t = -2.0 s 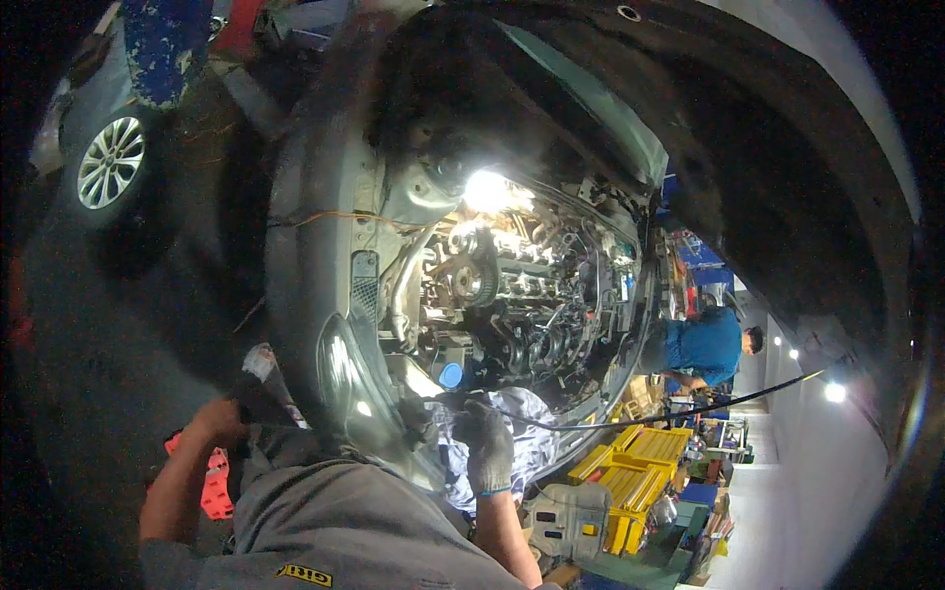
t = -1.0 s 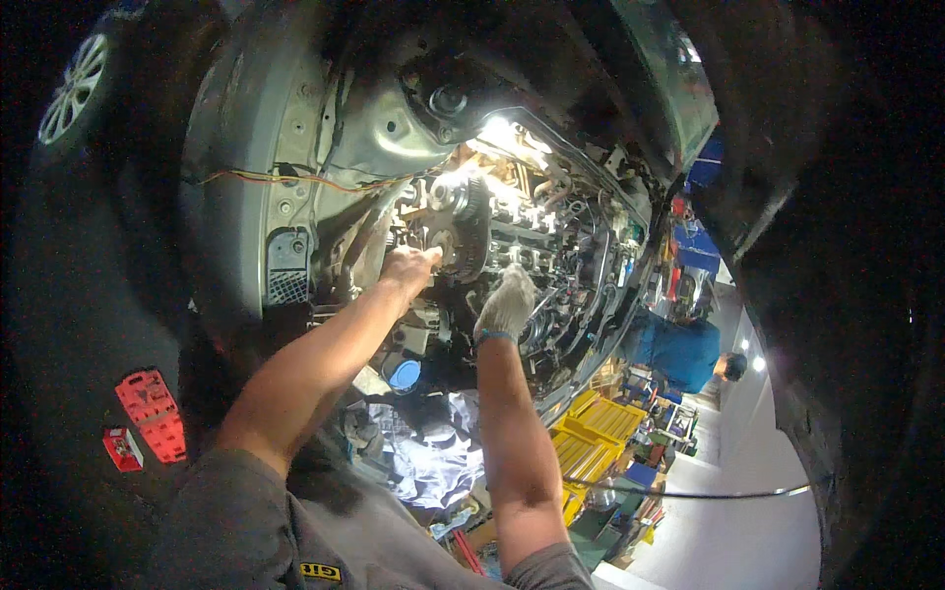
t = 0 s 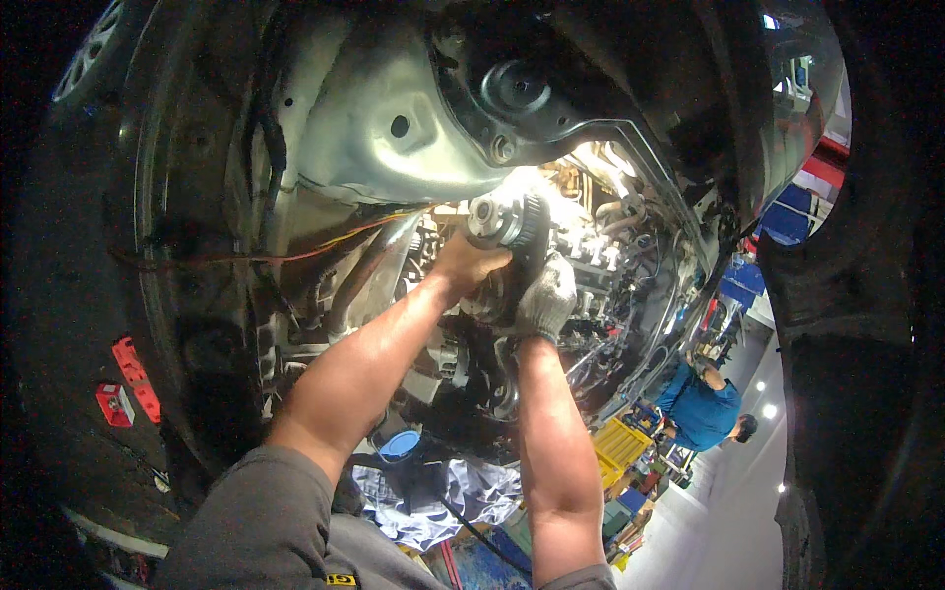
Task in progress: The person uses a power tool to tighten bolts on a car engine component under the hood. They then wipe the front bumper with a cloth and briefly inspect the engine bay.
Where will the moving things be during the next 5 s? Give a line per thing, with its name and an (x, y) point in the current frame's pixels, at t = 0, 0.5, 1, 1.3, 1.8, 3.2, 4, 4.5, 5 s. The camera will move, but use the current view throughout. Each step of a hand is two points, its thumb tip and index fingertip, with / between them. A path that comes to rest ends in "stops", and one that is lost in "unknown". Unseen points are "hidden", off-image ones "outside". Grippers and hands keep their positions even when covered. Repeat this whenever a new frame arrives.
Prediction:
flat gray metal camshaft alignment plate: (484, 260) (489, 258) (480, 253) (487, 256) (492, 262) (496, 272) (500, 269) (501, 272) hidden
left hand: (510, 253)/(505, 240) (506, 250)/(491, 241) (460, 209)/(490, 230) (485, 208)/(505, 226) (489, 236)/(490, 243) (483, 245)/(486, 238) stops
right hand: (548, 260)/(548, 255) (548, 263)/(546, 258) (558, 258)/(554, 260) (487, 275)/(508, 282) (496, 270)/(506, 276) (495, 284)/(515, 291) (489, 280)/(514, 293) (485, 280)/(514, 289) (488, 260)/(511, 276)

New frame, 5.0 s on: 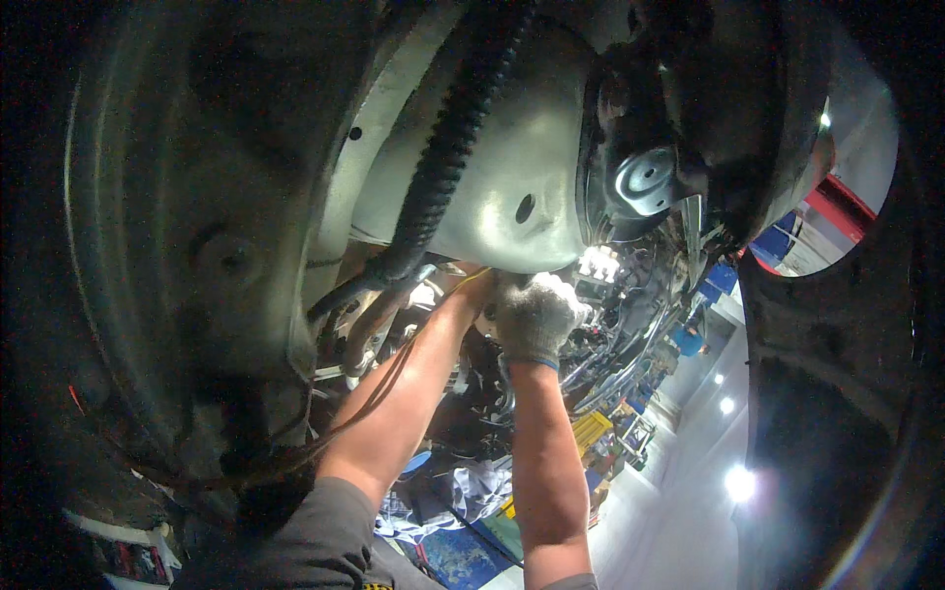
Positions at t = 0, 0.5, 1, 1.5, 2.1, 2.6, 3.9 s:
left hand: (486, 249)/(489, 240) (490, 249)/(492, 240) (491, 244)/(492, 235) (489, 242)/(491, 233) (478, 248)/(470, 235) (486, 242)/(476, 236) (496, 237)/(490, 244)
right hand: (501, 271)/(522, 289) (509, 265)/(521, 280) (508, 269)/(519, 280) (510, 255)/(521, 279) (512, 254)/(514, 280) (511, 255)/(517, 279) (516, 287)/(523, 289)

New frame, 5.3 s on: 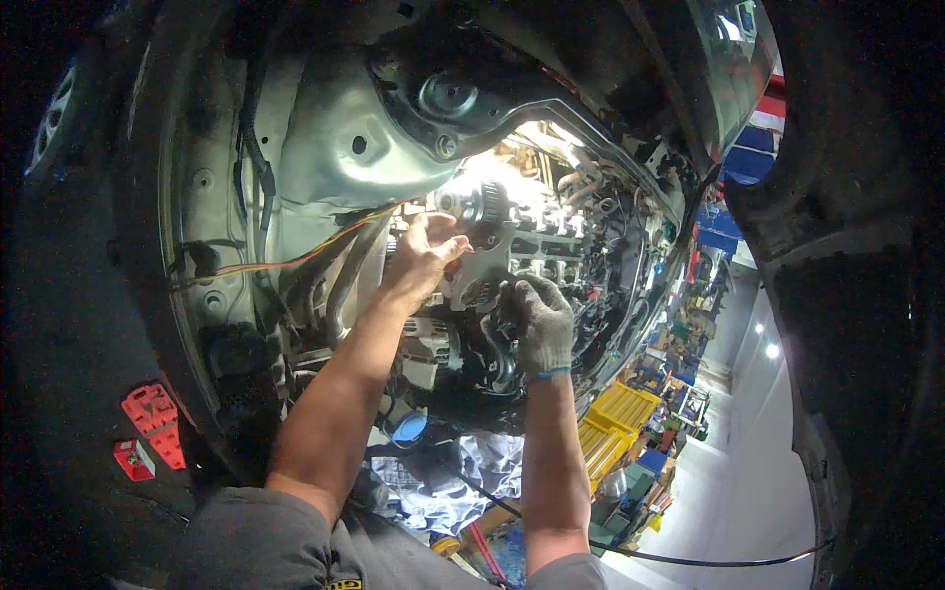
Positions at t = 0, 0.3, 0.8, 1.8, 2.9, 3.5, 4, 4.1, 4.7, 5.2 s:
flat gray metal camshaft alignment plate: (480, 263) (471, 256) (446, 244) (461, 262) hidden hidden hidden hidden hidden hidden
left hand: (463, 241)/(459, 229) (447, 244)/(442, 227) (434, 251)/(430, 226) (443, 221)/(442, 217) (454, 226)/(451, 222) (452, 224)/(448, 221) (446, 218)/(442, 215) (444, 217)/(440, 214) (435, 208)/(432, 205) (435, 204)/(431, 201)
right hand: (526, 282)/(521, 273) (501, 283)/(501, 275) (466, 269)/(472, 260) (461, 263)/(472, 259) (465, 257)/(470, 260) (462, 252)/(475, 258) (473, 252)/(481, 253) (471, 254)/(479, 253) (463, 236)/(477, 247) (460, 239)/(479, 253)

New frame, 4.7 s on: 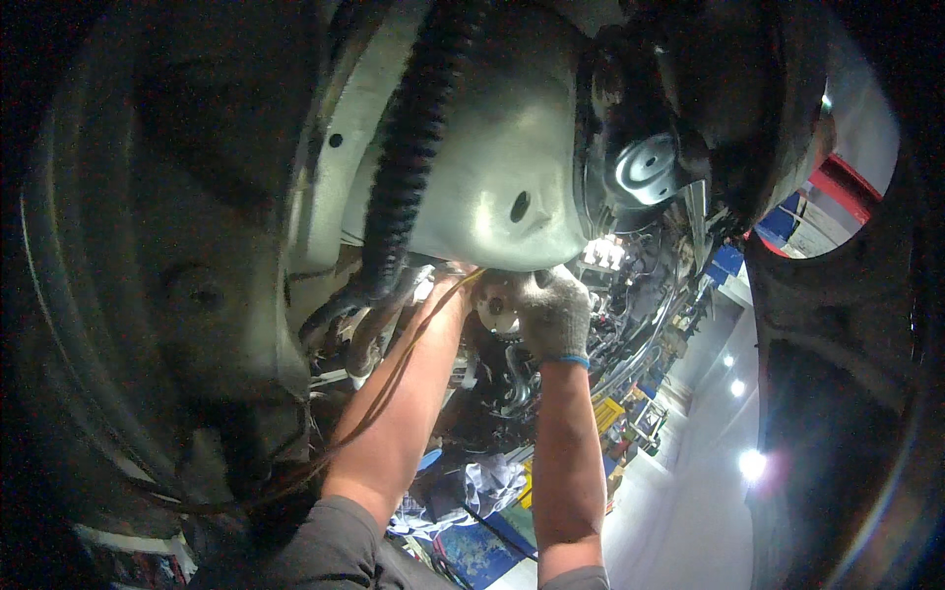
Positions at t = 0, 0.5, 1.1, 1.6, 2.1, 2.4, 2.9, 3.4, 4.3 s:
left hand: (485, 213)/(476, 203) (487, 209)/(477, 199) (490, 203)/(479, 191) (500, 221)/(493, 206) (534, 273)/(501, 261) (536, 268)/(511, 249) (528, 266)/(512, 242) (524, 258)/(509, 234) (518, 254)/(485, 241)
right hand: (518, 261)/(527, 273) (512, 262)/(527, 279) (572, 303)/(579, 290) (551, 305)/(559, 293) (491, 317)/(547, 266) (493, 312)/(543, 263) stops

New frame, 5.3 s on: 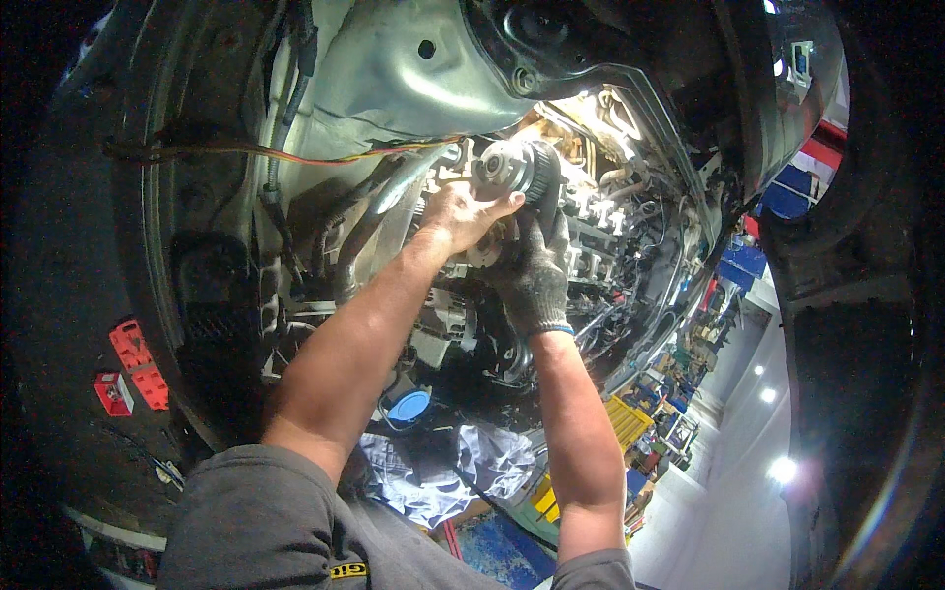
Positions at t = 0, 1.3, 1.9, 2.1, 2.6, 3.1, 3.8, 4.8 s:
left hand: (522, 200)/(488, 188) (516, 209)/(484, 194) (522, 207)/(482, 185) (515, 208)/(474, 192) (517, 209)/(479, 206) (521, 217)/(492, 218) stops
right hand: (491, 256)/(523, 206) (506, 252)/(525, 207) (485, 269)/(523, 207) (484, 269)/(522, 208) (489, 262)/(523, 210) (540, 199)/(547, 146) (537, 194)/(536, 168) (533, 206)/(538, 197)

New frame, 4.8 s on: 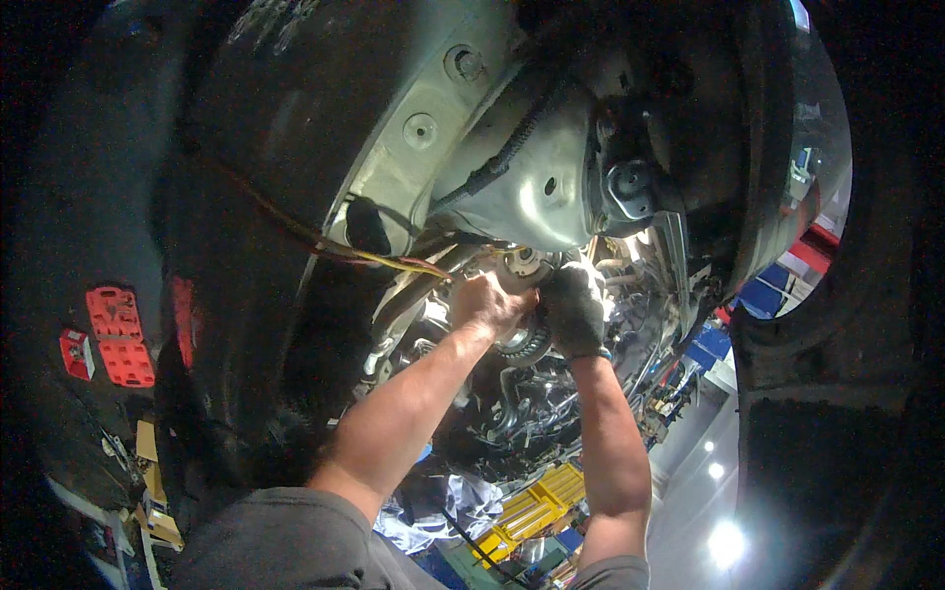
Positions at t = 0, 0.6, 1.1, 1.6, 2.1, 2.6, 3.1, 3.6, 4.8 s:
right hand: (545, 290)/(551, 283) (543, 283)/(558, 276) (546, 285)/(554, 279) (546, 283)/(559, 277) (544, 284)/(559, 276) (547, 284)/(561, 275) (547, 283)/(561, 273) (541, 283)/(557, 277) (563, 262)/(553, 253)

